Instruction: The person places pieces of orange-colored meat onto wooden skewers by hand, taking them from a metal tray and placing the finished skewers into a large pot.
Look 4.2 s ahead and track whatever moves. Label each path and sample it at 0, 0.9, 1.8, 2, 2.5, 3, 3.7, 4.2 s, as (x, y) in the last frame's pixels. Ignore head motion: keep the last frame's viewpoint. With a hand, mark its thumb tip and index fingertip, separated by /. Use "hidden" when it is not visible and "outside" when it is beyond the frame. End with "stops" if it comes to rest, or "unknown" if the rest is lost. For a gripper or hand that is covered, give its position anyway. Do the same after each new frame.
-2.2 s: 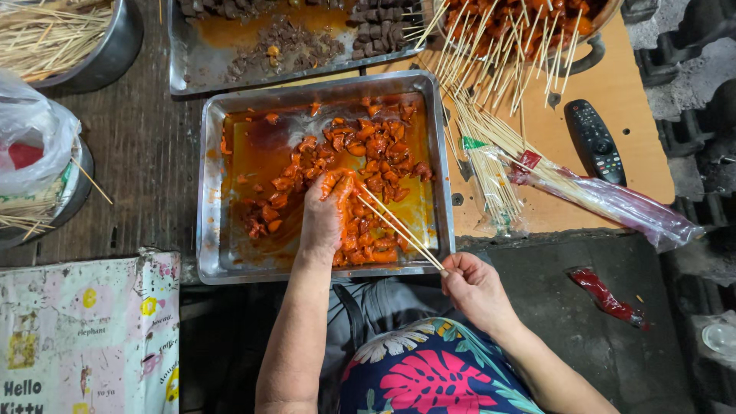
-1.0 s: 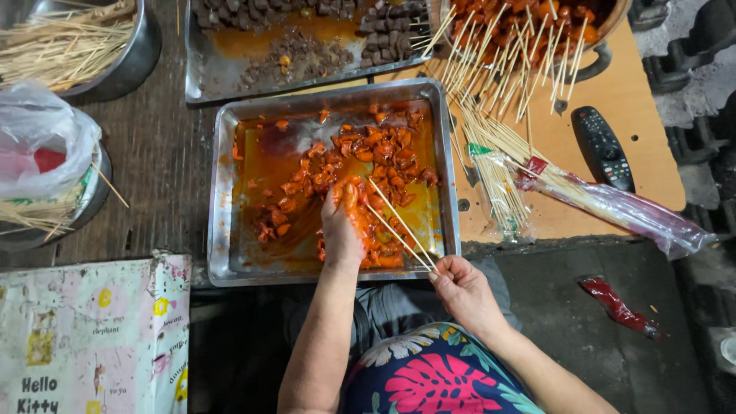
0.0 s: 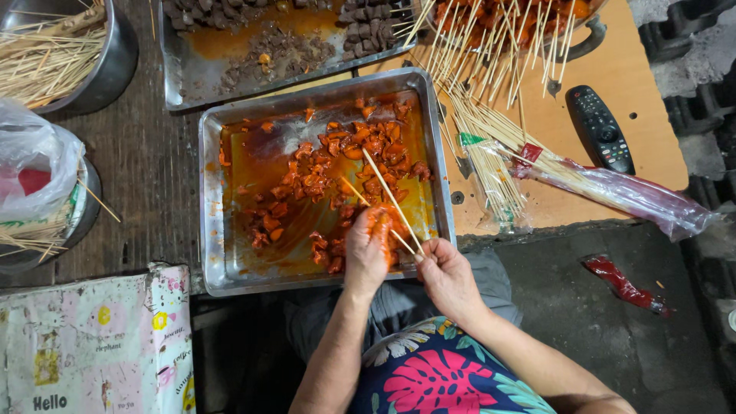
wooden skewer: (381, 217) (424, 199) (394, 221) (391, 224) (385, 230) (377, 223) (419, 199) (409, 204)
wooden skewer: (393, 202) (439, 187) (402, 210) (400, 213) (391, 215) (385, 212) (432, 189) (422, 193)
orange marinated meat piece: (385, 222) (430, 208) (401, 229) (398, 230) (394, 237) (387, 233) (429, 212) (417, 213)
left hand: (386, 219)/(390, 208) (362, 181)/(363, 171) (334, 176)/(334, 164) (337, 177)/(334, 160) (334, 190)/(333, 161) (373, 214)/(373, 194) (367, 141)/(373, 130) (345, 149)/(348, 141)
right hand: (419, 257)/(419, 261) (455, 243)/(455, 245) (432, 261)/(433, 262) (431, 262)/(433, 266) (423, 267)/(423, 268) (416, 267)/(415, 267) (454, 245)/(454, 247) (446, 249)/(448, 251)

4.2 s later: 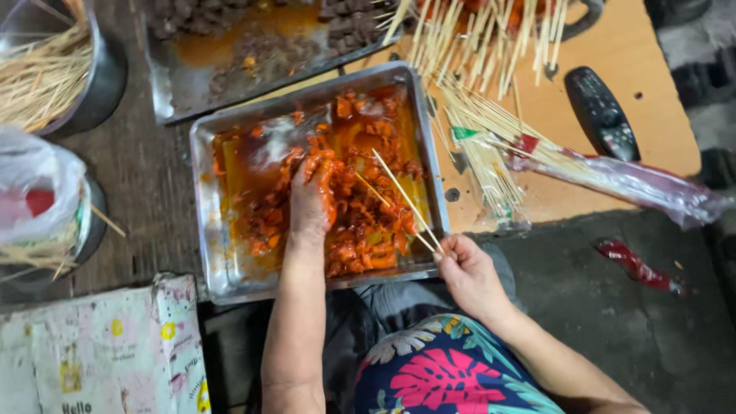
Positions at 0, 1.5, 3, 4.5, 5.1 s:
wooden skewer: (396, 213) (420, 204) (378, 229) (363, 237) (360, 239)
wooden skewer: (408, 201) (433, 192) (391, 217) (372, 228) (367, 231)
orange marinated meat piece: (405, 222) (429, 217) (391, 240) (376, 250) (373, 250)
left hand: (327, 162)/(330, 154) (344, 148)/(340, 127) (316, 181)/(321, 170) (329, 197)/(327, 188) (329, 203)/(327, 195)
right hand: (437, 256)/(438, 258) (456, 252)/(455, 254) (422, 268)/(425, 271) (407, 278)/(407, 280) (403, 274)/(401, 279)

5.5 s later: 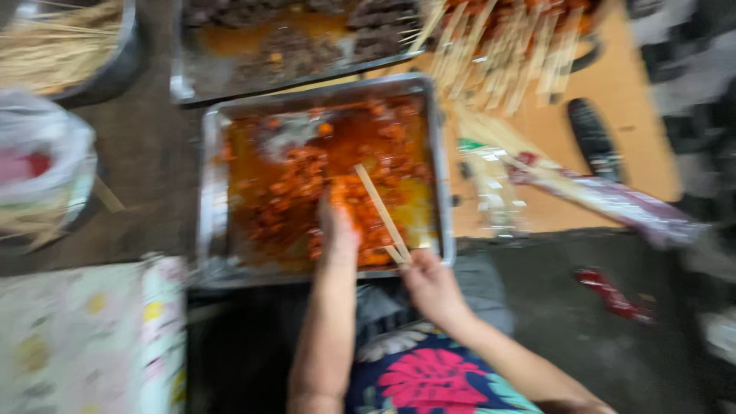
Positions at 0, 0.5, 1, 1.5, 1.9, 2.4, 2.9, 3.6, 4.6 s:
wooden skewer: (370, 227) (367, 224) (361, 234) (366, 236) (474, 127) (550, 20) hidden hidden hidden
wooden skewer: (384, 214) (378, 214) (373, 216) (376, 222) (498, 137) (577, 1) (518, 86) (451, 182) (393, 227)
left hand: (334, 180)/(337, 173) (338, 181)/(345, 178) (330, 202)/(344, 194) (348, 204)/(358, 206) (370, 190)/(361, 174) (345, 216)/(343, 207) (330, 218)/(325, 203) (325, 258)/(314, 234) (322, 210)/(318, 203)
right hand: (406, 269)/(407, 275) (405, 262)/(405, 268) (396, 269)/(397, 273) (404, 274)/(403, 280) (499, 203)/(498, 204) (565, 48)/(564, 57) (551, 52)/(554, 56) (463, 228)/(453, 227) (430, 273)/(419, 273)

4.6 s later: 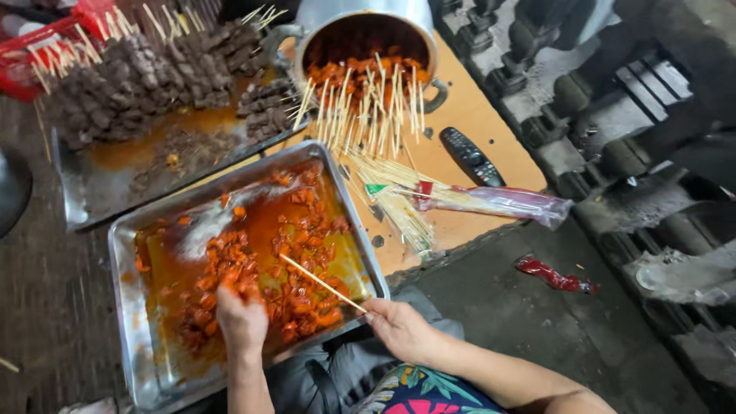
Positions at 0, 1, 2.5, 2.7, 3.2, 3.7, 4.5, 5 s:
wooden skewer: (323, 283) (325, 300) (308, 297) (311, 272) (310, 267) (302, 278) (283, 295) (286, 296)
orange marinated meat piece: (236, 281) (259, 272) (270, 266) (319, 280) (323, 281) (315, 291) (297, 304) (300, 306)
left hand: (249, 284)/(244, 278) (253, 269)/(252, 262) (273, 262)/(277, 254) (321, 276)/(326, 267) (193, 270)/(186, 245) (234, 295)/(230, 286) (188, 287)/(185, 282) (204, 297)/(198, 291)
right hand: (368, 318)/(359, 322) (375, 326)/(365, 330) (348, 328)/(340, 336) (343, 311)/(335, 320) (349, 303)/(342, 312) (344, 311)/(336, 319) (328, 324)/(325, 332) (328, 324)/(323, 335)

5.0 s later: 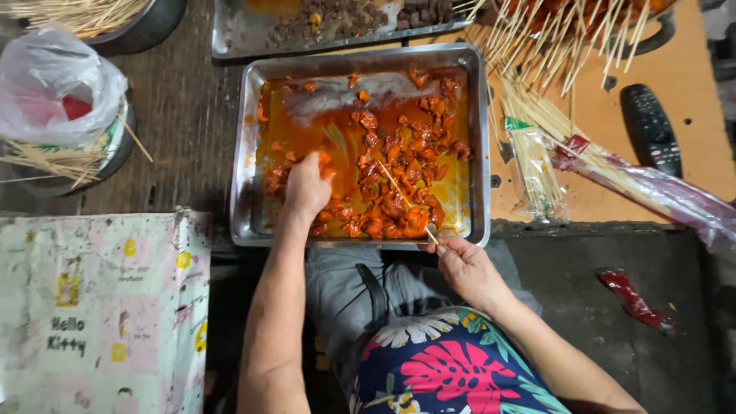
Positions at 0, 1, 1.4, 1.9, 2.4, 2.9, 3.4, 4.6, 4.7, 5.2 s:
wooden skewer: (408, 204) (388, 221) (382, 227) (400, 210) (398, 212) (379, 217) (380, 218) (423, 194) (421, 196) (415, 197)
orange marinated meat piece: (417, 219) (400, 236) (387, 235) (412, 228) (409, 228) (392, 231) (394, 233) (434, 211) (432, 210) (427, 216)
left hand: (332, 171)/(328, 164) (344, 170)/(351, 164) (353, 184)/(360, 179) (292, 190)/(285, 176) (301, 209)/(302, 199) (315, 159)/(323, 152) (349, 178)/(355, 167) (349, 185)/(344, 174) (346, 183)/(338, 169) (351, 154)/(352, 145)
right hand: (438, 247)/(429, 255) (426, 261)/(417, 267) (413, 261)/(403, 266) (435, 253)/(426, 258) (434, 255)/(425, 260) (423, 258)/(413, 261) (419, 258)/(410, 264) (455, 242)/(443, 246) (453, 242)/(442, 247) (450, 246)/(440, 253)

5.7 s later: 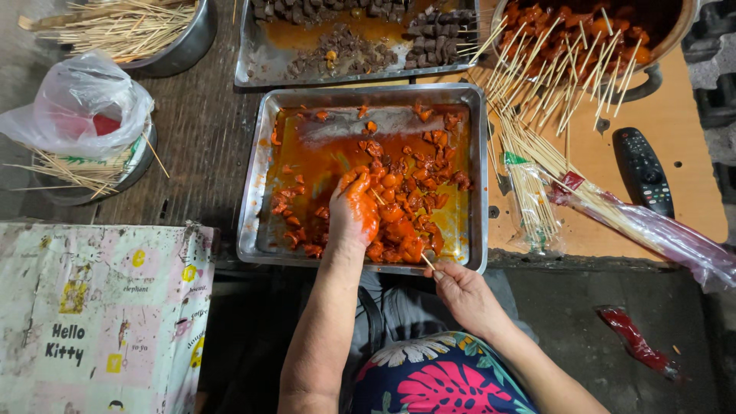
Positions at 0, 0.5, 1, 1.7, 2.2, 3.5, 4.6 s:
wooden skewer: (401, 228) (401, 228) (386, 232) (387, 230) (379, 234) (372, 236) (390, 233)
orange marinated meat piece: (412, 245) (411, 243) (396, 248) (400, 245) (393, 247) (384, 247) hidden
left hand: (363, 176)/(365, 170) (361, 180)/(357, 174) (359, 182)/(351, 181) (352, 184)/(344, 182) (347, 191)/(340, 189) (349, 195)/(356, 202) (389, 203)/(386, 199)
right hand: (436, 274)/(426, 281) (434, 271)/(424, 278) (417, 276)/(408, 282) (421, 278)/(419, 267) (411, 278)/(405, 270) (404, 277)/(398, 271) (420, 277)/(415, 279)

